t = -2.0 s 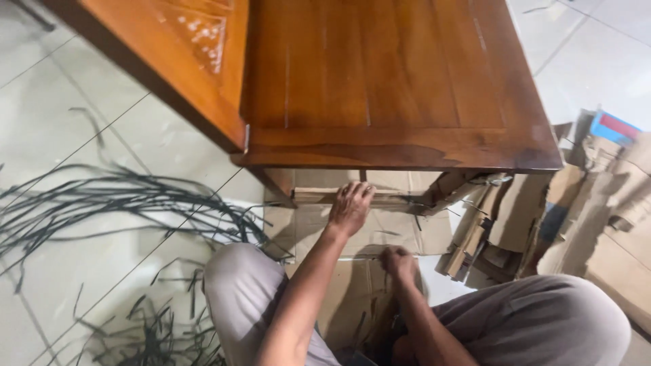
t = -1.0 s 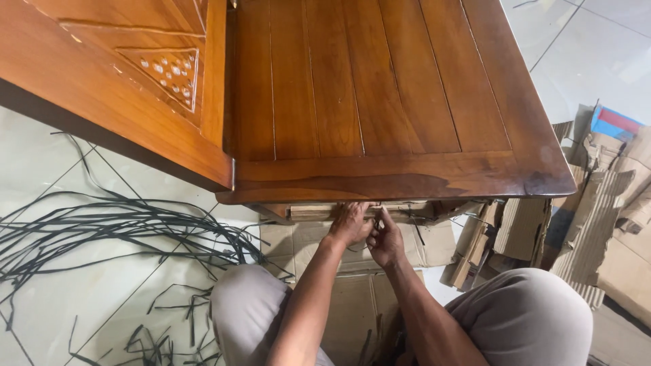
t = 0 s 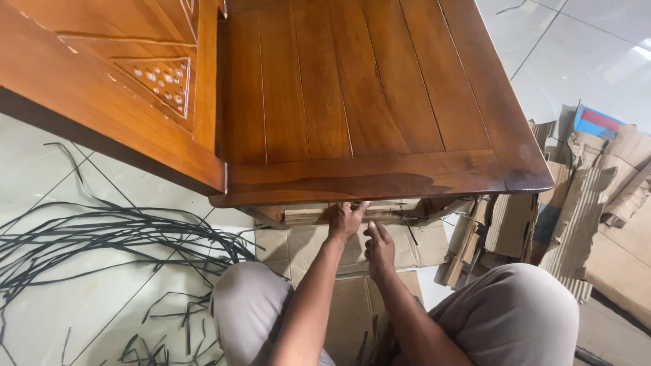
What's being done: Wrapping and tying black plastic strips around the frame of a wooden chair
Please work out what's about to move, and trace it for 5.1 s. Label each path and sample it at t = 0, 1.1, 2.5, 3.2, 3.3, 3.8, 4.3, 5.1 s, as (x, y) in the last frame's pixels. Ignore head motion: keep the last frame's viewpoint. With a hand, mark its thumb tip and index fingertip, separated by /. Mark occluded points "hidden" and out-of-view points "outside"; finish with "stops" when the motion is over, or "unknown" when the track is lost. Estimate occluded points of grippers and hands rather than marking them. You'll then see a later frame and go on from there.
left hand: (363, 204)/(357, 203) (369, 216)/(369, 214) (370, 219)/(371, 217) (364, 210)/(363, 210) (363, 206)/(363, 206) (355, 196)/(352, 202) (352, 191)/(351, 199) (367, 208)/(357, 192)
right hand: (372, 222)/(369, 225) (375, 233)/(367, 228) (372, 224)/(372, 226) (375, 218)/(373, 222) (373, 220)/(373, 227) (372, 236)/(367, 226) stops

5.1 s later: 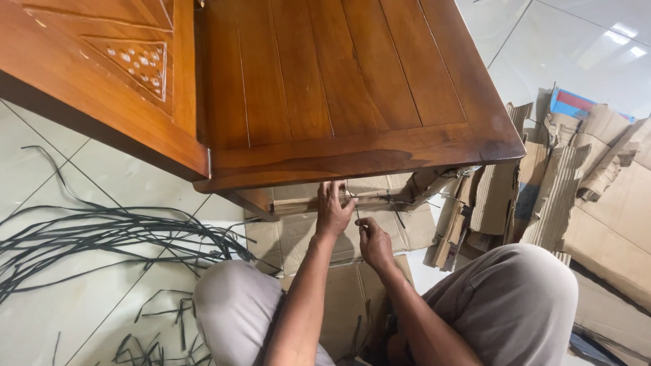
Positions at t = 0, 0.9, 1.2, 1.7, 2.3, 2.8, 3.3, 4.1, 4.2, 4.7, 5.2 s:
left hand: (356, 200)/(345, 185) (356, 199)/(353, 200) stops
right hand: (361, 230)/(355, 225) (364, 228)/(355, 222) (361, 229)/(356, 222) (364, 209)/(362, 210) (357, 203)/(356, 200) (362, 201)/(365, 195) (360, 204)/(359, 200) stops

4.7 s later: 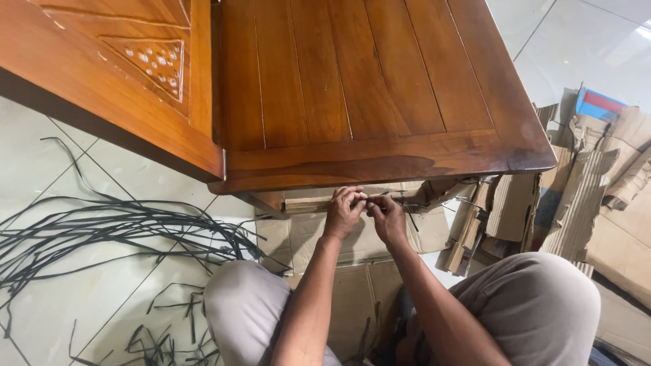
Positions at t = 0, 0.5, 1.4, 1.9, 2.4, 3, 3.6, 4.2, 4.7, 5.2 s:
short black plastic strip: (368, 201) (368, 201) (366, 209) (368, 210) (367, 210) (365, 208) (348, 223) stops
left hand: (364, 202)/(366, 200) (366, 201)/(363, 200) (362, 196)/(361, 196) (365, 198)/(362, 197) (364, 197)/(362, 197) (368, 211)/(363, 194) (321, 214)/(320, 207) (279, 272)/(286, 269) (293, 287)/(290, 281) (270, 245)/(271, 243)
right hand: (369, 205)/(367, 200) (369, 206)/(370, 202) (371, 222)/(370, 225) (373, 224)/(372, 229) (370, 228)/(369, 233) (372, 246)/(373, 247) (357, 262)/(356, 259) (322, 276)/(319, 274) (313, 278)/(311, 274) (298, 262)/(298, 259)

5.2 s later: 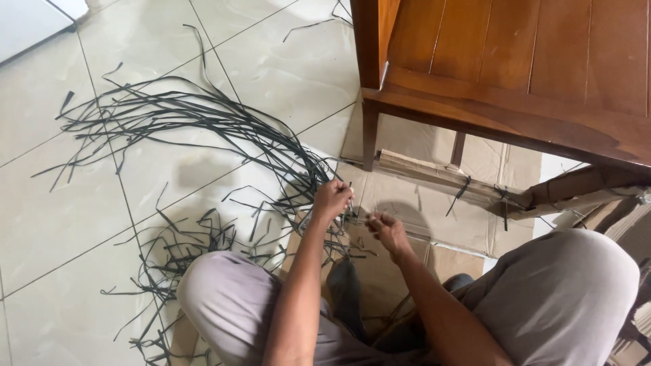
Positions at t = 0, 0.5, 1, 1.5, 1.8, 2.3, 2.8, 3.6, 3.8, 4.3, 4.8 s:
short black plastic strip: (350, 198) (362, 203) (417, 230) (410, 218) (398, 208) (396, 196) (395, 188) (401, 185) (401, 181) (401, 177) (405, 177)
left hand: (350, 193)/(350, 192) (350, 181)/(349, 179) (395, 186)/(405, 169) (393, 187)/(396, 178) (389, 190)/(391, 179) (390, 190)/(391, 177) (398, 177)/(390, 173) (407, 184)/(406, 180) (406, 182)/(408, 179) stops
right hand: (369, 219)/(368, 217) (372, 207)/(369, 214) (418, 228)/(417, 233) (413, 215)/(411, 219) (404, 195)/(400, 193) (405, 189)/(402, 188) (401, 186)/(398, 187) (400, 201)/(404, 205) (400, 197)/(405, 200) (407, 179)/(404, 179) (415, 183)/(416, 179)

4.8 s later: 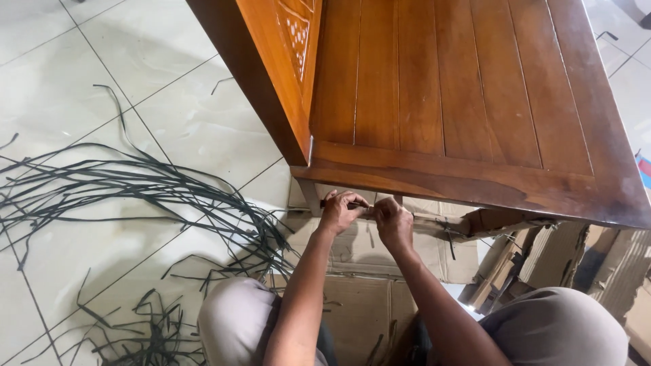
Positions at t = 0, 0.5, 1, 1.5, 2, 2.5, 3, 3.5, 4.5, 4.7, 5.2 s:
left hand: (366, 210)/(367, 206) (361, 197)/(364, 199) (364, 203)/(364, 202) (358, 196)/(357, 195) (358, 194)/(355, 193) (358, 191)/(358, 192) (355, 193)/(355, 197) (362, 200)/(360, 203) (360, 207)/(365, 203) stops
right hand: (376, 212)/(377, 208) (371, 209)/(368, 209) (372, 203)/(370, 204) (366, 216)/(366, 214) (365, 224)/(365, 223) (366, 224)/(365, 225) (367, 226)/(365, 226) (371, 216)/(372, 215) (367, 210)/(367, 207) stops

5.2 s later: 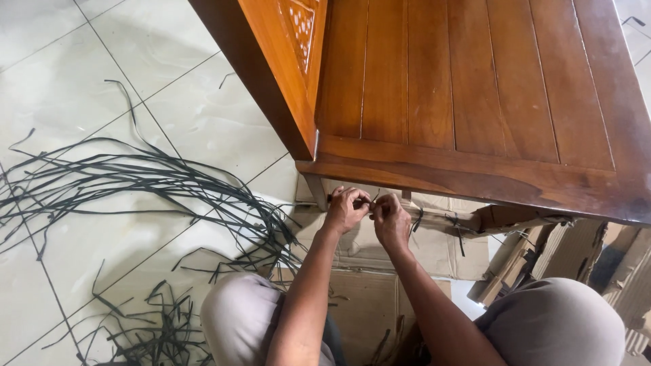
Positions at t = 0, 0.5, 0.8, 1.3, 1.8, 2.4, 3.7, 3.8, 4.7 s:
short black plastic strip: (371, 202) (371, 203) (370, 204) (370, 203) (370, 204) (370, 204) (371, 208) (372, 206) (393, 215)
left hand: (368, 206)/(369, 204) (369, 206)/(365, 203) (368, 206)/(367, 204) (367, 204)/(368, 203) (369, 205)/(368, 203) (369, 206)/(371, 204) (366, 201)/(367, 200) (367, 200)/(368, 199) (379, 204)/(379, 195)
right hand: (377, 207)/(377, 205) (376, 209)/(375, 205) (374, 210)/(372, 205) (374, 209)/(374, 207) (374, 210)/(372, 207) (374, 210)/(371, 206) (377, 222)/(377, 224) (378, 228)/(379, 231) (535, 207)/(538, 212)

